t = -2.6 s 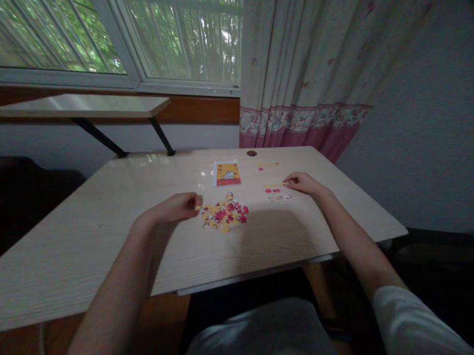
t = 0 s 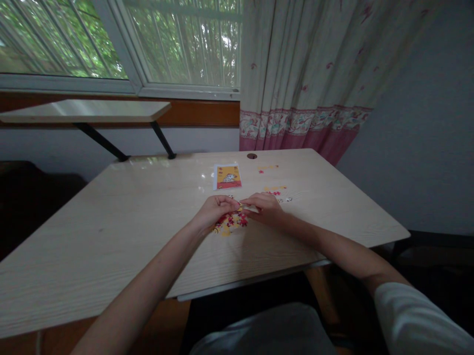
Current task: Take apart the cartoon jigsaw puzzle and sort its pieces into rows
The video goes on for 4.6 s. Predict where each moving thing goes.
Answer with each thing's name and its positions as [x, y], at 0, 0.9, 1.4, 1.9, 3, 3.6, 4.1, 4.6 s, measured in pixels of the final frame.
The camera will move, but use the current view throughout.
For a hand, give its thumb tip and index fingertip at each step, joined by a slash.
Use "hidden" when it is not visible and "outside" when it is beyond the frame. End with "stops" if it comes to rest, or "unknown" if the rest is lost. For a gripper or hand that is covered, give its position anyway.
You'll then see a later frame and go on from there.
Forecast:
yellow jigsaw piece with red marks: [241, 206] [256, 191] [271, 167] [280, 166] stops
yellow jigsaw piece with dark spot: hidden hidden hidden hidden [207, 207] [228, 200] [239, 205] [249, 194]
left hand: [241, 208]/[238, 207] [203, 211]/[210, 210] [204, 209]/[209, 209] [200, 204]/[206, 205] [204, 211]/[208, 209] [232, 200]/[226, 197] [240, 206]/[234, 204] [232, 203]/[230, 201]
right hand: [242, 212]/[240, 205] [258, 195]/[255, 187] [272, 171]/[271, 166] [283, 167]/[283, 165] [260, 189]/[256, 183] [245, 205]/[242, 198] [241, 210]/[241, 202] [251, 199]/[249, 192]

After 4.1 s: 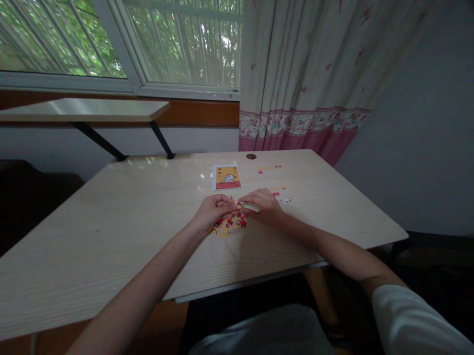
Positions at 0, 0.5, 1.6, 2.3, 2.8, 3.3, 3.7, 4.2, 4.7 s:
yellow jigsaw piece with dark spot: [238, 206] [249, 195] [276, 166] [286, 166] stops
yellow jigsaw piece: hidden hidden hidden [208, 211] [219, 209] [239, 213] [241, 211] [252, 196] [263, 184]
left hand: [239, 207]/[233, 205] [231, 204]/[229, 202] [210, 215]/[211, 212] [209, 215]/[209, 215] [217, 211]/[216, 213] [238, 214]/[236, 213] [239, 212]/[234, 208] [229, 203]/[228, 204] [206, 205]/[206, 205]
right hand: [241, 211]/[240, 203] [250, 200]/[249, 193] [278, 169]/[278, 165] [287, 168]/[287, 166] [273, 174]/[270, 171] [242, 217]/[239, 211] [244, 216]/[242, 208] [253, 201]/[254, 195] [265, 190]/[265, 183]

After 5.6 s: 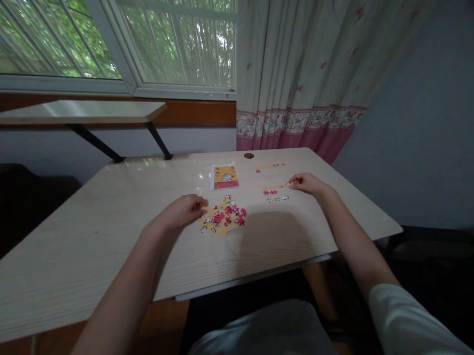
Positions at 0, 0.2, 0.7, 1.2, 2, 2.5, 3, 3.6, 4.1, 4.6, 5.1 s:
yellow jigsaw piece: hidden hidden hidden [206, 209] [206, 208] [220, 200] [239, 205] [239, 205] [240, 206] [254, 189] [268, 174]
left hand: [206, 210]/[207, 208] [206, 211]/[207, 208] [206, 210]/[208, 206] [204, 213]/[207, 209] [208, 212]/[205, 210] [222, 203]/[217, 203] unknown
right hand: [291, 187]/[289, 185] [291, 187]/[289, 185] [291, 185]/[289, 184] [282, 183]/[279, 183] [243, 222]/[239, 221] [243, 213]/[239, 212] [241, 211]/[239, 203] [244, 207]/[239, 202] [242, 211]/[241, 203] [256, 195]/[256, 188] [270, 178]/[270, 172]

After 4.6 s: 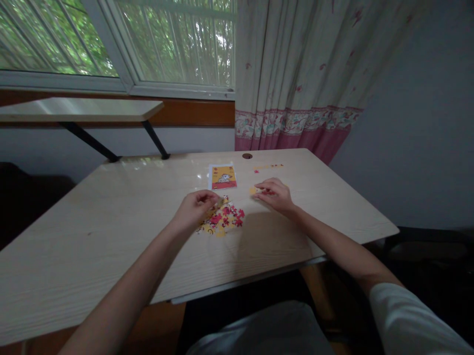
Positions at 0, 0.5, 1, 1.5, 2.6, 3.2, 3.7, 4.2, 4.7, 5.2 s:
yellow jigsaw piece: [253, 190] [267, 174] [288, 164] stops
yellow jigsaw piece with red spot: hidden hidden hidden hidden [199, 220] [201, 221] [236, 207] [238, 208] [255, 188] [270, 171]
left hand: [218, 200]/[217, 201] [203, 208]/[202, 208] [202, 210]/[202, 211] [198, 211]/[203, 210] [193, 223]/[197, 222] [195, 223]/[197, 224] [236, 210]/[235, 198] [235, 209]/[232, 197] [205, 202]/[209, 203] [206, 203]/[208, 204]
right hand: [254, 196]/[254, 189] [269, 178]/[269, 172] [288, 165]/[291, 164] [289, 167]/[289, 164] [248, 207]/[244, 207] [246, 213]/[243, 213] [239, 216]/[237, 208] [241, 212]/[240, 204] [256, 193]/[255, 186] [271, 176]/[270, 170]

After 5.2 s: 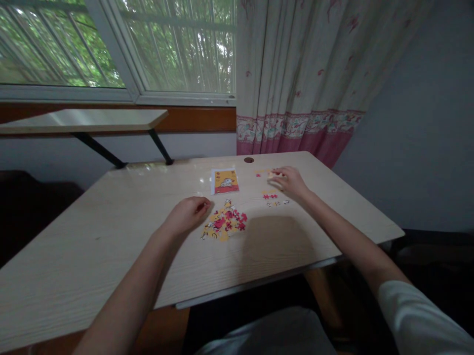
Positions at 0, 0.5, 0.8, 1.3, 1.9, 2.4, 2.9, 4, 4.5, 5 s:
yellow jigsaw piece with red spot: [272, 175] [295, 168] stops
yellow jigsaw piece: hidden hidden hidden hidden hidden [216, 214] [219, 214] [234, 207] [241, 205] [254, 193]
left hand: [209, 207]/[211, 209] [208, 208]/[212, 208] [209, 209]/[212, 210] [209, 209]/[211, 211] [209, 214]/[210, 215] [215, 214]/[219, 213] [220, 216]/[222, 215] [235, 209]/[231, 210] [232, 205]/[231, 206] [209, 207]/[209, 210]
right hand: [272, 179]/[272, 173] [296, 169]/[297, 168] [295, 169]/[295, 168] [295, 170]/[294, 168] [261, 187]/[260, 187] [240, 221]/[235, 214] [241, 220]/[236, 214] [238, 214]/[237, 206] [241, 210]/[241, 202] [256, 197]/[255, 190]

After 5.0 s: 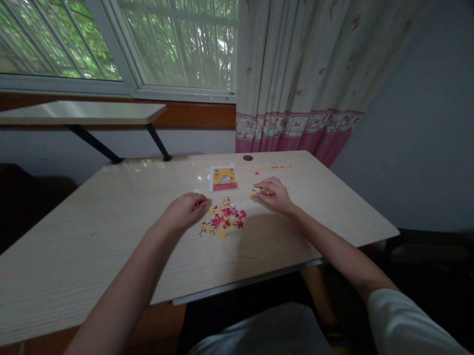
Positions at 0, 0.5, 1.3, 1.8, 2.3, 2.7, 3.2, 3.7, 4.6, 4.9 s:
yellow jigsaw piece: [253, 190] [295, 184] [293, 186] stops
yellow jigsaw piece: hidden hidden hidden [205, 214] [204, 214] [205, 214] [230, 204] [237, 208] [263, 185] [298, 182]
left hand: [208, 204]/[208, 207] [212, 212]/[211, 207] [207, 214]/[205, 214] [205, 215]/[203, 215] [203, 216]/[206, 215] [205, 217]/[207, 215] [229, 206]/[227, 202] [237, 211]/[232, 203] [207, 206]/[209, 206] [206, 207]/[208, 207]
right hand: [254, 195]/[254, 187] [296, 186]/[297, 183] [295, 188]/[294, 185] [274, 190]/[271, 188] [262, 199]/[259, 198] [258, 202]/[254, 202] [242, 213]/[238, 204] [240, 215]/[238, 208] [267, 189]/[264, 183] [298, 183]/[298, 181]

